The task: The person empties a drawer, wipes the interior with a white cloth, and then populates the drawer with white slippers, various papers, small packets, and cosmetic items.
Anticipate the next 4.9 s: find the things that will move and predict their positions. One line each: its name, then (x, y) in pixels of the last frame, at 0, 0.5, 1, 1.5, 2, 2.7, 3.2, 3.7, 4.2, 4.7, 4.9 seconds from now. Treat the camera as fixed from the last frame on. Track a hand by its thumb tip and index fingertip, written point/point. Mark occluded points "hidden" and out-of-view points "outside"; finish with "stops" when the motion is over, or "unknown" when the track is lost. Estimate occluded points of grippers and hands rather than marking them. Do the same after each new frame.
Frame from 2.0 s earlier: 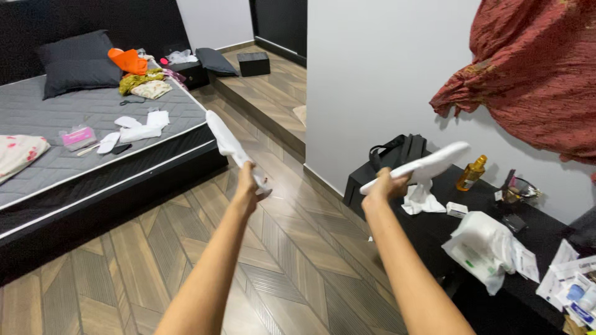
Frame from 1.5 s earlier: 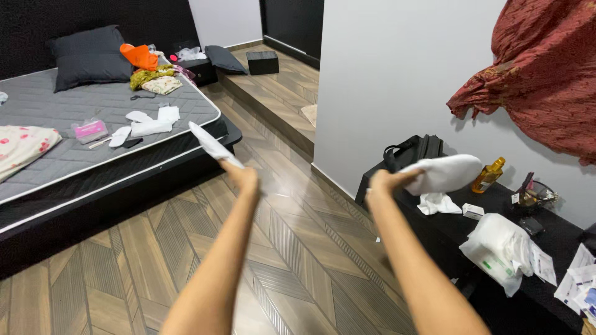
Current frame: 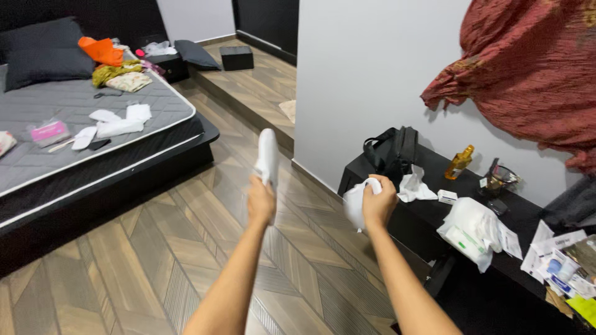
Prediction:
white slipper: (266, 158) (387, 176) (449, 167) (481, 190) (522, 190) (465, 326) (427, 313) (448, 288) stops
white slipper: (359, 202) (388, 176) (454, 161) (559, 195) (536, 199) hidden hidden hidden hidden hidden hidden
white sachet with grey lettering: (511, 243) (511, 243) (511, 243) (511, 243) (511, 243) (511, 243) (511, 243) (511, 243) (489, 235) (498, 236) (505, 225)
left hand: (269, 184)/(259, 183) (361, 184)/(366, 187) (414, 174)/(433, 184) (455, 205)/(443, 185) (494, 206)/(486, 197) (407, 294)/(408, 287) (414, 293)/(419, 288) (416, 288)/(419, 281) (415, 276)/(418, 269) (445, 253)/(443, 250) (478, 245)/(466, 235)
right hand: (369, 187)/(372, 179) (376, 215)/(365, 209) (448, 200)/(455, 191) (529, 231)/(533, 221) (542, 221)/(543, 220) outside/(471, 334) (432, 314)/(439, 322) (470, 289)/(477, 291) (469, 248)/(493, 246) (477, 252)/(494, 249) (478, 250)/(493, 239)

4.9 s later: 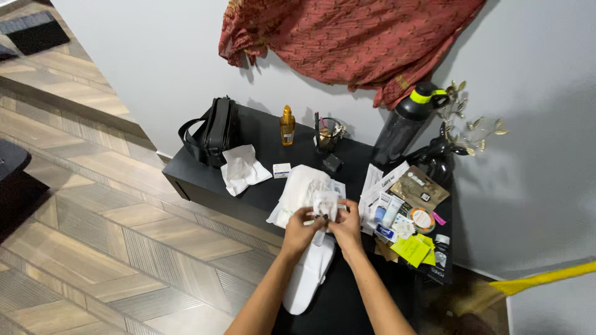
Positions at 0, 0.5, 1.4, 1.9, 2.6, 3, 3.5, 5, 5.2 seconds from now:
white sachet with grey lettering: (325, 206) (337, 191) (337, 302) (334, 293) stops
white sachet with blue print: (338, 189) (338, 189) (338, 189) (338, 189) (338, 189) (338, 189) (330, 239) (360, 300) (354, 284)
left hand: (321, 221)/(312, 210) (335, 199)/(332, 196) (317, 310)/(325, 297) (320, 309)/(323, 293) (314, 256)/(319, 244) (309, 251)/(315, 239) (321, 245)/(324, 241) (318, 307)/(323, 298) (318, 318)/(330, 295)
right hand: (326, 222)/(339, 202) (337, 206)/(352, 182) (341, 319)/(346, 312) (340, 304)/(343, 297) (346, 247)/(344, 241) (341, 235)/(333, 215) (331, 281)/(325, 264) (369, 309)/(372, 302) (360, 295)/(364, 289)

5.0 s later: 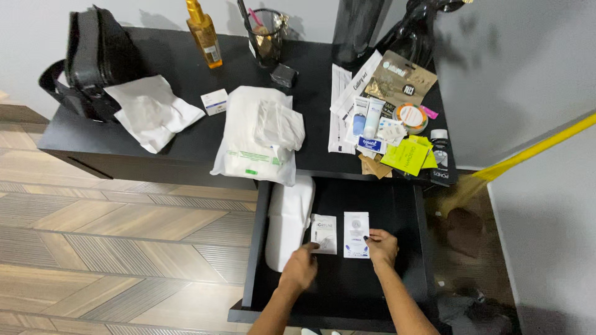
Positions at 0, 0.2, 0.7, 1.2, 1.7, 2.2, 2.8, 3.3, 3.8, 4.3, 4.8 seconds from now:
white sachet with blue print: (356, 234) (345, 218) (324, 196) (328, 203) stops
long white paper packet: (340, 110) (340, 110) (340, 110) (340, 110) (340, 110) (340, 110) (340, 110) (340, 110) (336, 104) (314, 85) (163, 150)
long white cutlery set packet: (358, 83) (358, 83) (358, 83) (358, 83) (358, 83) (358, 83) (358, 83) (358, 83) (353, 78) (342, 61) (307, 98)
left hand: (311, 259)/(315, 247) (314, 270)/(322, 240) (312, 280)/(323, 244) (313, 260)/(322, 236) (304, 251)/(310, 228) (304, 227)/(304, 198) (315, 147)/(311, 122) (326, 140)/(320, 126) (343, 112)/(328, 113) (316, 102)/(309, 103) (204, 131)/(200, 113)
right hand: (367, 240)/(369, 231) (355, 227)/(357, 219) (332, 199)/(337, 193) (335, 215)/(329, 194) (345, 226)/(351, 205) (377, 225)/(386, 199) (394, 156)/(401, 124) (356, 145)/(351, 125) (353, 139)/(351, 118) (345, 124)/(354, 106) (317, 99)/(337, 77)

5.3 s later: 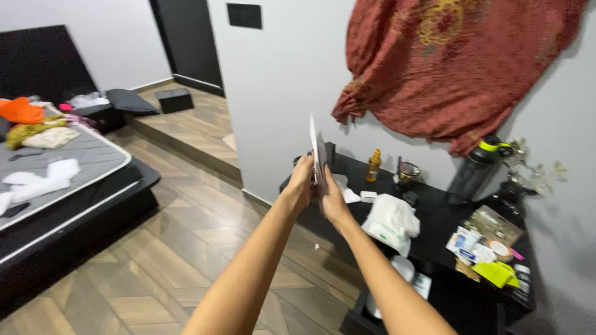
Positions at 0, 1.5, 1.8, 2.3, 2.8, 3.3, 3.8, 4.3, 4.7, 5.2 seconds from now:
long white paper packet: (314, 154) (273, 174) (284, 163) (399, 252) (395, 293) (398, 296) (422, 311) (436, 319) stops
long white cutlery set packet: (321, 160) (302, 188) (290, 155) (410, 247) (404, 294) (406, 303) (429, 317) (425, 309) stops
left hand: (310, 157)/(323, 156) (281, 169)/(285, 171) (304, 161)/(289, 173) (395, 264)/(392, 251) (387, 306)/(387, 295) (375, 312)/(373, 299) (399, 324)/(414, 305) (404, 317)/(414, 300) (420, 286)/(420, 276) (448, 217)/(444, 212)
right hand: (323, 184)/(323, 160) (302, 192)/(307, 184) (305, 189)/(299, 182) (402, 275)/(406, 261) (396, 319)/(403, 307) (397, 325)/(403, 318) (433, 328)/(441, 324) (425, 313)/(442, 313) (443, 298)/(448, 296) (490, 236)/(490, 234)

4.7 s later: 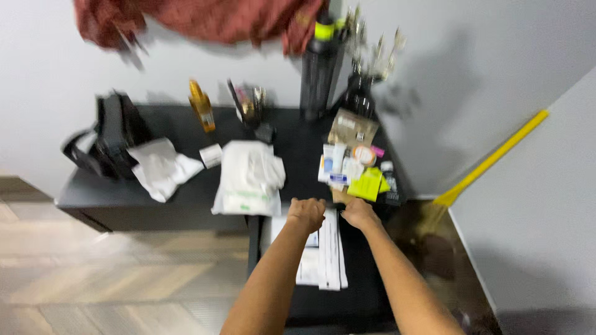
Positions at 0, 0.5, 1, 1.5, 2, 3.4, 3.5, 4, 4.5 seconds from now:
white and dark blue tube: (328, 160) (328, 160) (338, 151) (335, 146) (340, 75) (296, 306) stops
white and pale blue tube: (338, 159) (338, 159) (347, 151) (346, 141) (359, 75) (333, 275) (327, 274) (296, 297) (303, 284)
left hand: (322, 220)/(319, 207) (325, 136)/(319, 130) (332, 166)/(329, 164) (332, 158)/(326, 157) (334, 105)/(330, 88) (282, 296)/(285, 291) (280, 282)/(285, 281) (280, 270)/(286, 268) (291, 246)/(291, 242)
right hand: (346, 214)/(348, 207) (369, 134)/(369, 132) (345, 163)/(350, 155) (342, 157)/(350, 155) (345, 105)/(352, 94) (335, 274)/(336, 270) (333, 273)/(334, 269) (315, 298)/(318, 295) (328, 264)/(330, 257)

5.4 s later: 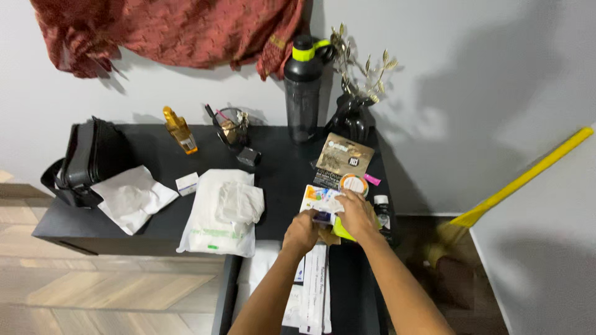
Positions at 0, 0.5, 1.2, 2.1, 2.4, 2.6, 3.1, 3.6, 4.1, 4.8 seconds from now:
small white packet: hidden (322, 212) (292, 211) (318, 224) (427, 266) (475, 323) hidden hidden hidden hidden
small white and blue packet: hidden hidden hidden hidden hidden hidden hidden (363, 208) (354, 204) (317, 220)
left hand: (316, 223)/(316, 213) (315, 218)/(313, 209) (282, 210)/(282, 208) (309, 230)/(311, 224) (388, 252)/(389, 248) (429, 298)/(431, 294) (392, 280)/(391, 289) (286, 237)/(290, 237) (283, 230)/(288, 231) (305, 222)/(306, 222)
right hand: (340, 214)/(337, 200) (339, 219)/(340, 205) (297, 205)/(293, 195) (325, 221)/(321, 214) (443, 267)/(438, 259) (493, 330)/(508, 322) (445, 309)/(448, 300) (361, 217)/(369, 207) (356, 209)/(363, 205) (328, 225)/(326, 218)

